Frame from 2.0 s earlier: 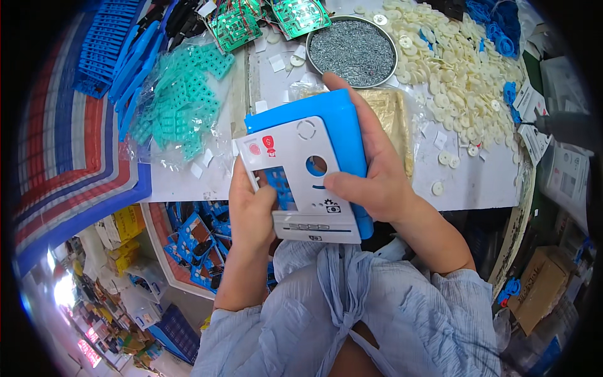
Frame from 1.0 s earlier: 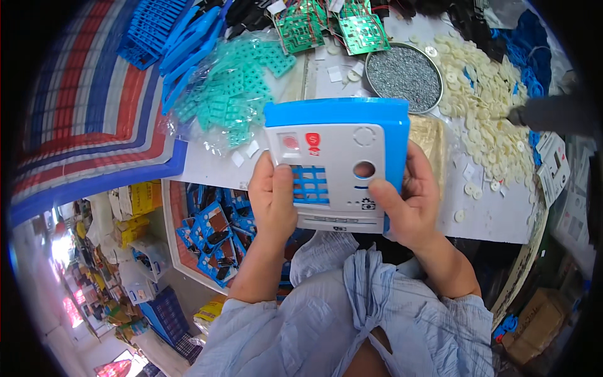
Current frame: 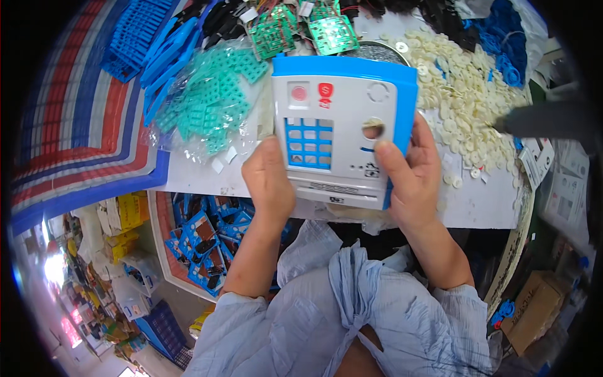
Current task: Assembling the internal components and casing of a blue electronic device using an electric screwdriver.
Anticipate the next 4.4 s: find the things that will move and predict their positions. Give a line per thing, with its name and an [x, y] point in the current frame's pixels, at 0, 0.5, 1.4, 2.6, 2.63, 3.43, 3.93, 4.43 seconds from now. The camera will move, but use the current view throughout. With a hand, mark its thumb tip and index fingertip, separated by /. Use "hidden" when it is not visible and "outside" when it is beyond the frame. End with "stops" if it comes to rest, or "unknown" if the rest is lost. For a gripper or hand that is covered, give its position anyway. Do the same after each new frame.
blue plastic casing: [344, 127] [323, 106] [335, 140] [364, 160] [365, 162] [367, 158] stops
white printed faceplate: [334, 139] [312, 121] [335, 178] [361, 126] [362, 127] [364, 127] [367, 127] [369, 129]
left hand: [263, 138]/[293, 145] [246, 126]/[278, 122] [288, 185]/[292, 153] [338, 165]/[318, 123] [336, 170]/[317, 129] [350, 194]/[370, 173] [356, 196]/[375, 174] [363, 192]/[385, 175]
right hand: [379, 146]/[385, 102] [361, 173]/[367, 121] [377, 136]/[378, 129] [397, 191]/[402, 152] [397, 193]/[403, 154] [455, 141]/[455, 132] [395, 180]/[396, 171] [397, 178]/[400, 172]

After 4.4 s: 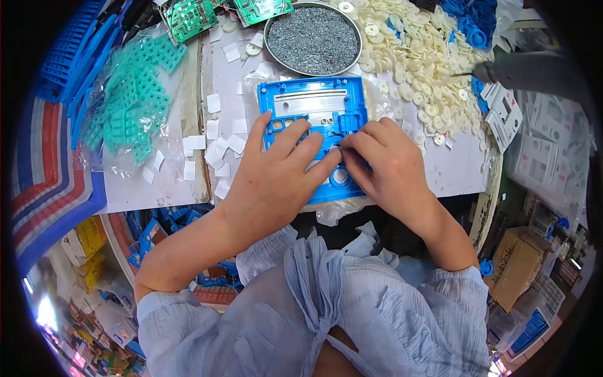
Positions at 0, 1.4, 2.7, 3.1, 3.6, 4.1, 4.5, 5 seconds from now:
gray electric screwdriver: [542, 74] [542, 74] [523, 68] [515, 74] [523, 87] [508, 155] [512, 150] [505, 161]
small metal screw: hidden hidden hidden hidden hidden [347, 146] [367, 134] [379, 138]
left hand: [310, 177]/[334, 154] [318, 172]/[330, 157] [305, 45]/[298, 38] [317, 40]/[310, 35] [331, 42]/[312, 41] [342, 155]/[340, 147] [343, 164]/[340, 140] [329, 191]/[329, 166]
right hand: [349, 156]/[352, 149] [356, 182]/[348, 157] unknown

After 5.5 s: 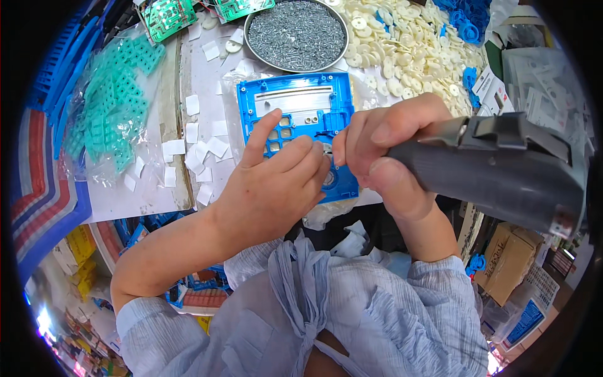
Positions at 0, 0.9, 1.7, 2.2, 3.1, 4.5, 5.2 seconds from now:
gray electric screwdriver: [466, 165] [507, 158] [464, 160] [411, 100] [429, 108] [510, 141] [468, 146]
left hand: [315, 184]/[316, 167] [236, 181]/[244, 166] [270, 180]/[280, 167] [415, 164]/[415, 14] [445, 156]/[473, 22] [308, 206]/[327, 163] [300, 194]/[319, 166]
right hand: [355, 172]/[378, 130] [473, 175]/[468, 103] [350, 166]/[355, 109] [311, 122]/[326, 89] [327, 121]/[351, 92] [467, 144]/[476, 42] [347, 146]/[365, 104]

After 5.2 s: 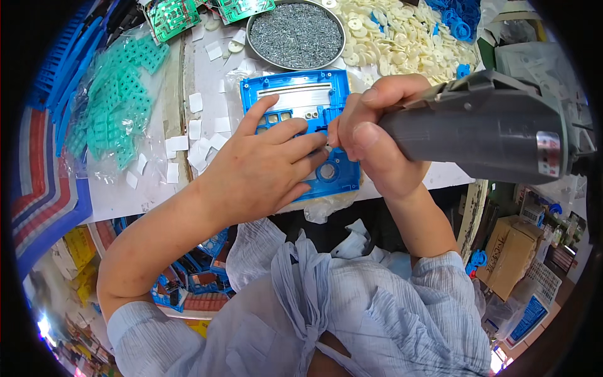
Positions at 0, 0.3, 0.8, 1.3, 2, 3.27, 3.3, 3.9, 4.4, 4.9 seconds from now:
blue plastic casing: [301, 134] [301, 133] [302, 135] [300, 133] [297, 133] [307, 123] [307, 123] [307, 123] [294, 130] [290, 127]
white printed faceplate: [298, 96] [298, 97] [308, 96] [293, 97] [292, 97] [298, 94] [298, 94] [298, 94] [289, 96] [285, 97]
small cream plastic disc: [328, 146] [326, 145] [324, 145] [323, 145] [325, 145] [327, 159] [325, 160] [308, 164] hidden hidden
gray electric screwdriver: [462, 132] [461, 127] [463, 137] [484, 80] [517, 14] [517, 14] [517, 14] [528, 35] [435, 109] [411, 92]
left hand: [301, 189]/[319, 161] [304, 184]/[320, 159] [297, 170]/[312, 156] [289, 181]/[313, 160] [295, 178]/[311, 161] [321, 176]/[317, 159] [320, 176]/[318, 159] [302, 192]/[315, 179] [307, 202]/[313, 186] [310, 203]/[315, 185]
right hand: [347, 134]/[362, 94] [351, 128]/[366, 89] [350, 135]/[368, 94] [372, 94]/[388, 47] [333, 143]/[341, 140] [338, 158]/[347, 155] [336, 160]/[345, 157] unknown

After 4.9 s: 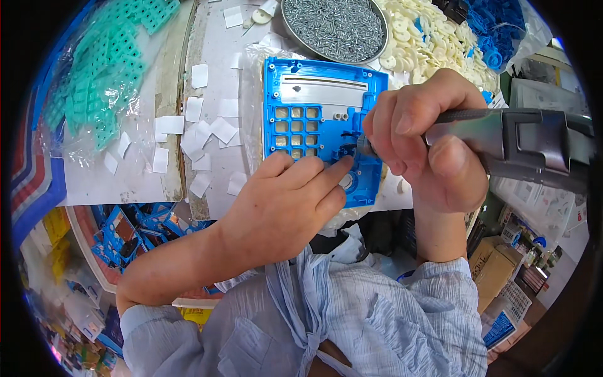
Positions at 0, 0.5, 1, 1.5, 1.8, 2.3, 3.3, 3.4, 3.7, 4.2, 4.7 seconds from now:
blue plastic casing: [324, 130] [325, 132] [325, 133] [327, 135] [327, 135] [326, 135] [327, 138] [328, 137] [328, 136] [328, 136] [336, 141]
gray electric screwdriver: [490, 143] [455, 70] [479, 150] [471, 222] [461, 238] [483, 153] [489, 197] [489, 197] [487, 204] [477, 225] [533, 160]
left hand: [321, 213]/[328, 194] [323, 211]/[322, 194] [323, 211]/[323, 196] [324, 212]/[325, 197] [325, 212]/[325, 198] [324, 212]/[323, 197] [322, 213]/[325, 198] [322, 212]/[325, 198] [323, 211]/[328, 196] [321, 212]/[327, 194] [304, 193]/[323, 180]
right hand: [450, 150]/[403, 112] [417, 46]/[387, 75] [470, 120]/[432, 115] [459, 220]/[443, 175] [443, 250]/[441, 199] [445, 114]/[417, 117] [461, 188]/[437, 147] [455, 187]/[436, 147] [451, 194]/[423, 154] [437, 220]/[414, 167] [561, 169]/[555, 137]

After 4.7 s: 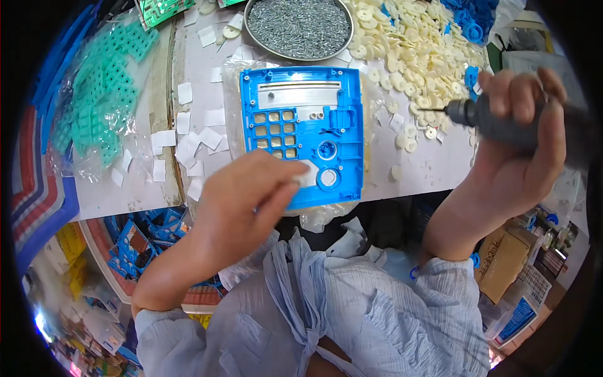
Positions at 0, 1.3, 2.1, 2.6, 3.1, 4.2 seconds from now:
small cream plastic disc: [306, 172] [318, 168] [328, 150] [325, 147] [328, 150] [350, 170]
gray electric screwdriver: [523, 124] [537, 90] stops
left hand: [285, 188]/[301, 173] [302, 178]/[308, 152] [294, 173]/[307, 160] [287, 172]/[296, 164] [287, 176]/[301, 160] [303, 169]/[320, 151]
right hand: [549, 122]/[534, 86] [330, 169]/[345, 169] [333, 153]/[350, 157] [338, 164]/[336, 150] [340, 164]/[340, 151] [353, 177]/[360, 169]

